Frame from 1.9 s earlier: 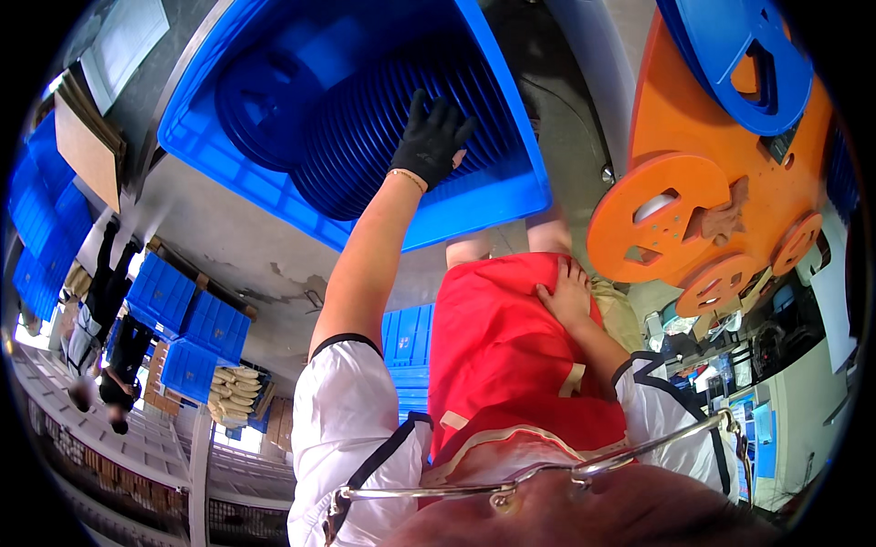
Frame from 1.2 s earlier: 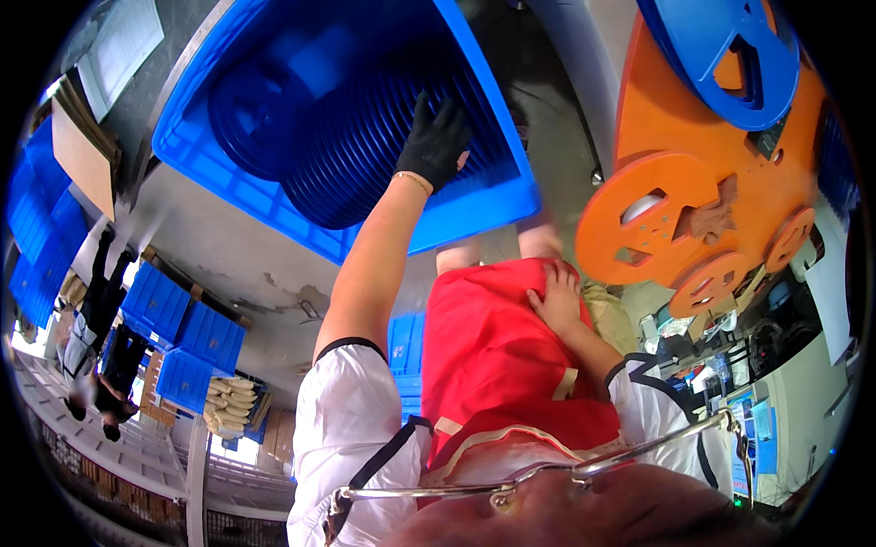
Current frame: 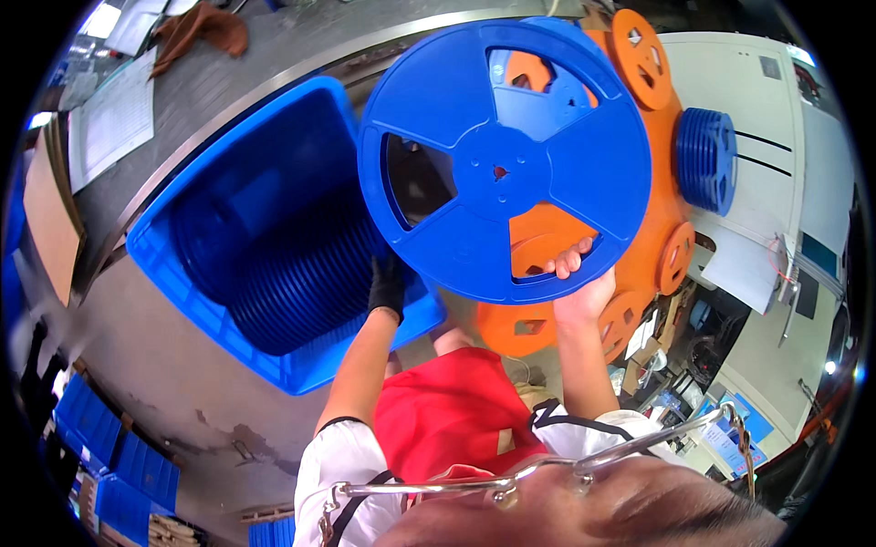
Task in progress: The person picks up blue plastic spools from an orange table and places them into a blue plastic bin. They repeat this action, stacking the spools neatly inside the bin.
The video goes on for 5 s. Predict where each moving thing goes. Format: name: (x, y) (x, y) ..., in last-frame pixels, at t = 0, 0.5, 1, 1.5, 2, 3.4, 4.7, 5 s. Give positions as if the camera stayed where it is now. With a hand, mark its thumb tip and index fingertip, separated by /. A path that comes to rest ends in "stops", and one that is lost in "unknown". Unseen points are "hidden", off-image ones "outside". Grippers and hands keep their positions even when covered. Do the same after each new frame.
blue plastic spool: (502, 167) (417, 265) (383, 236) (366, 231) (366, 231) hidden hidden hidden
blue plastic spool: (558, 75) (558, 75) (558, 75) (558, 75) (558, 75) (561, 108) (228, 290) (226, 300)
left hand: (398, 282)/(404, 260) (400, 287)/(404, 269) (327, 345)/(311, 327) (242, 338)/(224, 344) (252, 348)/(224, 344) (412, 406)/(394, 400) (386, 416)/(368, 405) (386, 417)/(368, 407)
right hand: (612, 244)/(586, 247) (486, 332)/(477, 324) (377, 281)/(391, 246) (359, 298)/(356, 269) (299, 333)/(265, 310) (651, 221)/(623, 210) (274, 301)/(265, 310) (253, 335)/(258, 317)

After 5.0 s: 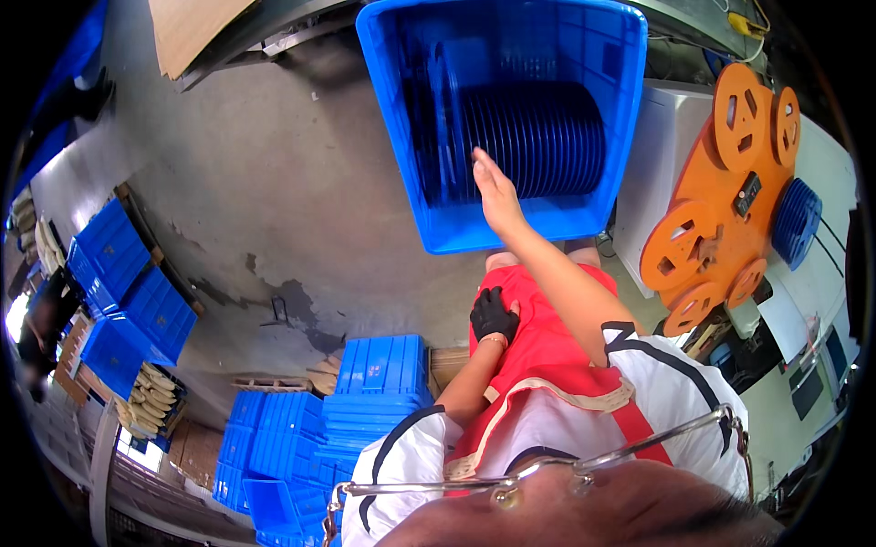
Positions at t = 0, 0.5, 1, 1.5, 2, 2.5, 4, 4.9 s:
stack of blue plastic spools: (797, 223) (797, 223) (797, 223) (795, 226) (794, 231) (785, 156) (842, 240) (842, 240)
left hand: (514, 303)/(497, 288) (513, 297)/(494, 284) (507, 269)/(489, 258) (507, 293)/(491, 288) (523, 297)/(510, 293) (521, 312)/(515, 309) (728, 328)/(731, 276) (715, 439)/(724, 343)
right hand: (476, 164)/(471, 152) (552, 237)/(548, 236) (745, 242)/(753, 240) (766, 239)/(772, 233) (765, 217)/(768, 214) (734, 194)/(736, 183) (769, 264)/(756, 264) (707, 184)/(727, 166)

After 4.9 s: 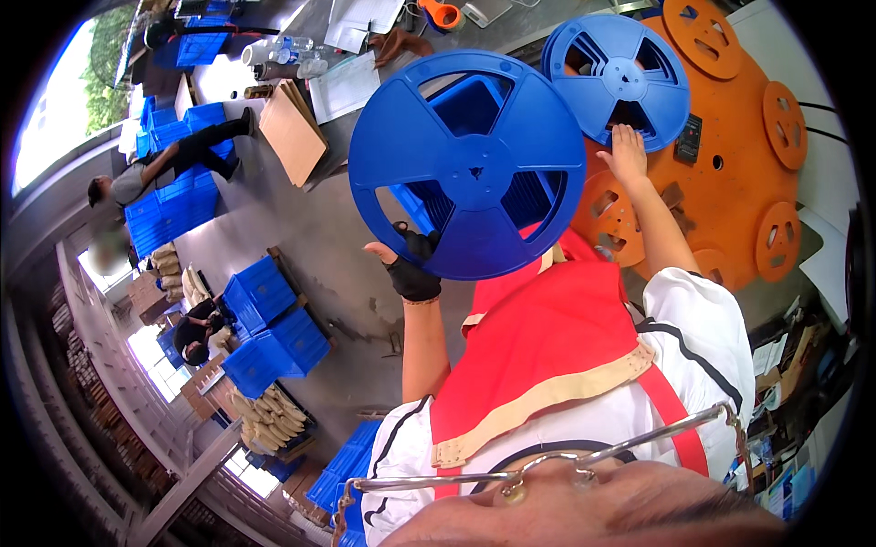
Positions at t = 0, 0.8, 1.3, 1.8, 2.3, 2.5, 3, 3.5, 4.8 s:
bunch of blue plastic spools: (468, 167) (416, 198) (479, 193) (481, 190) (463, 231) (472, 219) (499, 179) (469, 222) (472, 218)
blue plastic spool: (621, 79) (584, 106) (512, 170) (484, 187) (466, 228) (474, 216) hidden hidden hidden
blue plastic spool: hidden hidden (618, 80) (618, 80) (605, 84) (587, 102) (510, 174) (477, 214) hidden
blue plastic spool: hidden hidden hidden hidden hidden hidden (612, 76) (606, 84) (482, 208)
left hand: (364, 248)/(404, 227) (360, 238)/(381, 219) (394, 233)/(437, 209) (411, 241)/(428, 236) (401, 241)/(422, 232) (420, 225)/(446, 213) (422, 222)/(453, 207) (421, 232)/(435, 219) (430, 234)/(438, 221)
right hand: (603, 151)/(617, 125) (678, 162)/(655, 160) (616, 180)/(601, 189) (594, 154)/(600, 147) (591, 152)/(601, 136) (672, 153)/(647, 148) (591, 169)/(598, 163) (586, 152)/(593, 134) (597, 144)/(604, 130)

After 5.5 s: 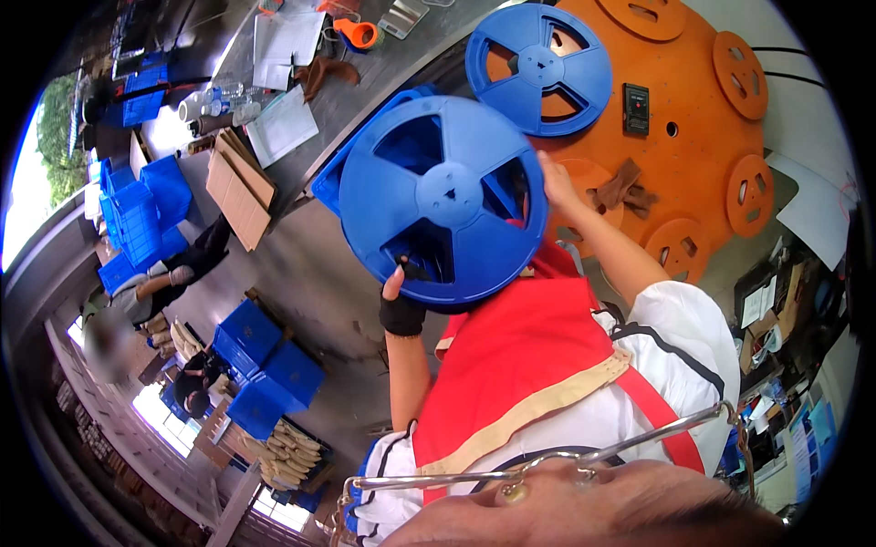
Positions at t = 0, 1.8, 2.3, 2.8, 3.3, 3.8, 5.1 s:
bunch of blue plastic spools: (443, 200) (393, 274) (351, 308) (362, 296) (393, 308) (383, 305) (406, 272)
bunch of blue plastic spools: hidden hidden hidden hidden hidden (379, 208) (354, 201)
left hand: (394, 274)/(402, 260) (377, 354)/(375, 334) (339, 394)/(334, 374) (389, 357)/(390, 333) (403, 337)/(414, 320) (392, 339)/(399, 328) (416, 318)/(430, 299)
right hand: (540, 154)/(529, 166) (429, 286)/(446, 249) (373, 343)/(386, 290) (397, 322)/(418, 269) (420, 326)/(417, 294) (383, 237)/(394, 225) (407, 293)/(412, 288)

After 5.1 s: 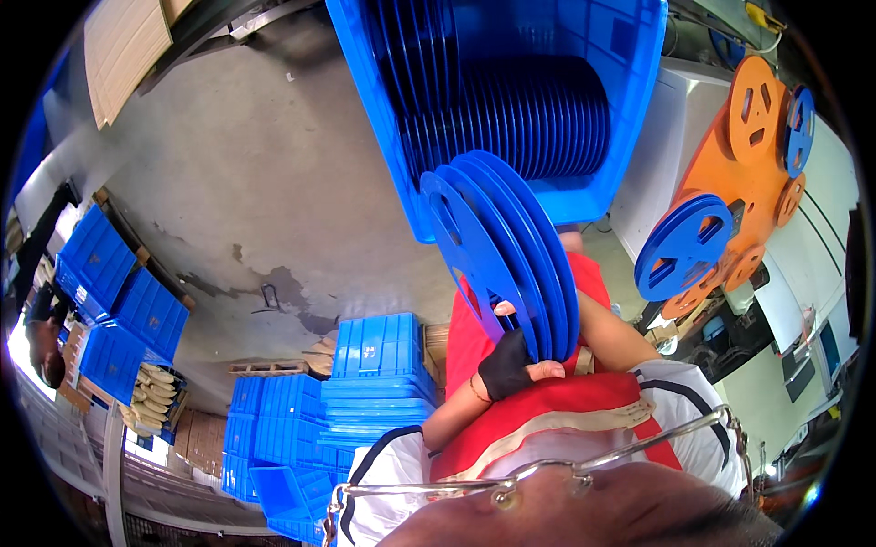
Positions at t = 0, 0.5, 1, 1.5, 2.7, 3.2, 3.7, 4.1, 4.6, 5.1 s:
stack of blue plastic spools: (683, 248) (683, 248) (683, 248) (683, 248) (729, 301) (606, 170) (537, 98) (548, 103) (562, 113) (570, 112)
bunch of blue plastic spools: (501, 257) (554, 139) (494, 94) hidden hidden hidden hidden hidden hidden hidden
left hand: (565, 375)/(565, 331) (498, 327)/(492, 313) (498, 324)/(496, 316) (508, 321)/(505, 314) (508, 315)/(506, 308) (496, 312)/(497, 307) (487, 307)/(490, 303) stops
right hand: (499, 300)/(490, 284) (525, 158)/(516, 152) (529, 111)/(505, 113) (575, 269)/(572, 254) (710, 357)/(708, 341) (635, 198)/(618, 197) (569, 106)/(545, 106) (602, 109)/(568, 101) (620, 136)/(583, 116) (618, 139)/(586, 114)

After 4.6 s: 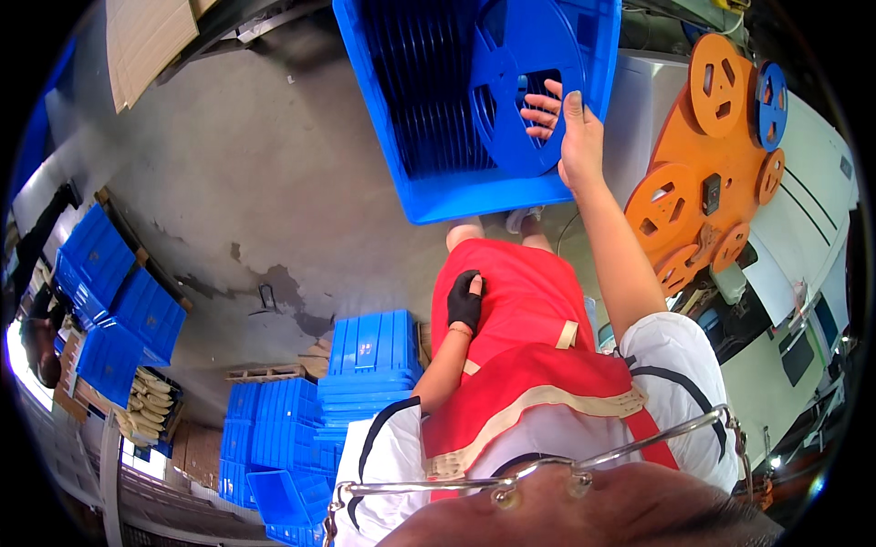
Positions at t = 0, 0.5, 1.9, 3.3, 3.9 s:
stack of blue plastic spools: (527, 82) (533, 80) (522, 82) (512, 72) hidden
left hand: (477, 277)/(479, 275) (473, 279)/(475, 277) (498, 295)/(497, 294) (498, 292)/(497, 290) (463, 265)/(464, 261)
right hand: (574, 90)/(545, 83) (573, 93)/(547, 81) (542, 88)/(526, 78) (545, 86)/(548, 93) (552, 268)/(550, 267)

